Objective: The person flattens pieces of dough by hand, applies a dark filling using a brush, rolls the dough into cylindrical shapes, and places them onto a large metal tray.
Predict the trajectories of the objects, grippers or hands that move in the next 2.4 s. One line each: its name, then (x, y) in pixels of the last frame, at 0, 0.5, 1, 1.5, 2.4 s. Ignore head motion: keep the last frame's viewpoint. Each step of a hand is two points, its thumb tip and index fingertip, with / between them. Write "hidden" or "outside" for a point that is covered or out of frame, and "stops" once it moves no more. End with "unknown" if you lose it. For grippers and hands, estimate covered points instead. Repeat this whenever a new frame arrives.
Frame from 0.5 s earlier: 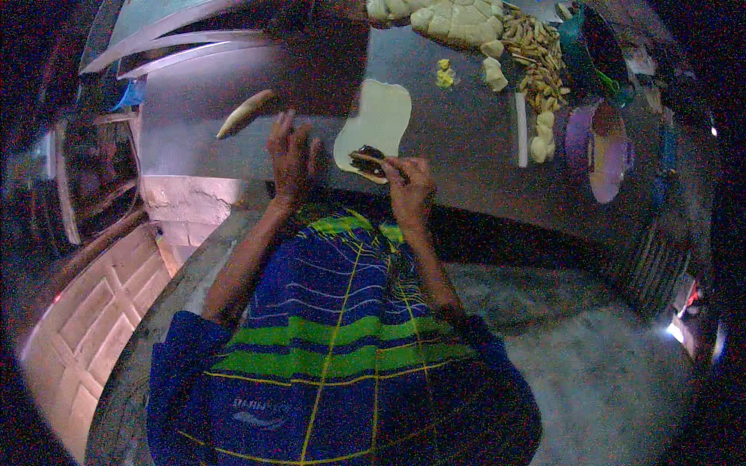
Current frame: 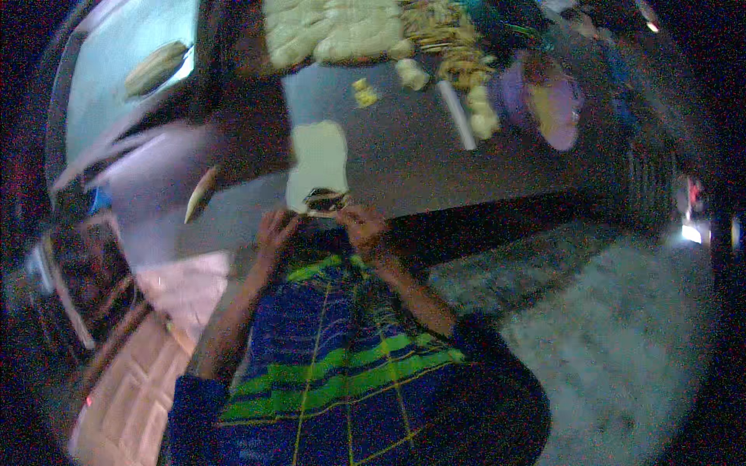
left hand: (294, 228)/(299, 213) (251, 197)/(249, 196) (244, 203)/(240, 200) stops
right hand: (350, 226)/(340, 213) (474, 110)/(477, 103) (476, 89)/(483, 84) (478, 98)/(487, 89) (456, 101)/(456, 89)

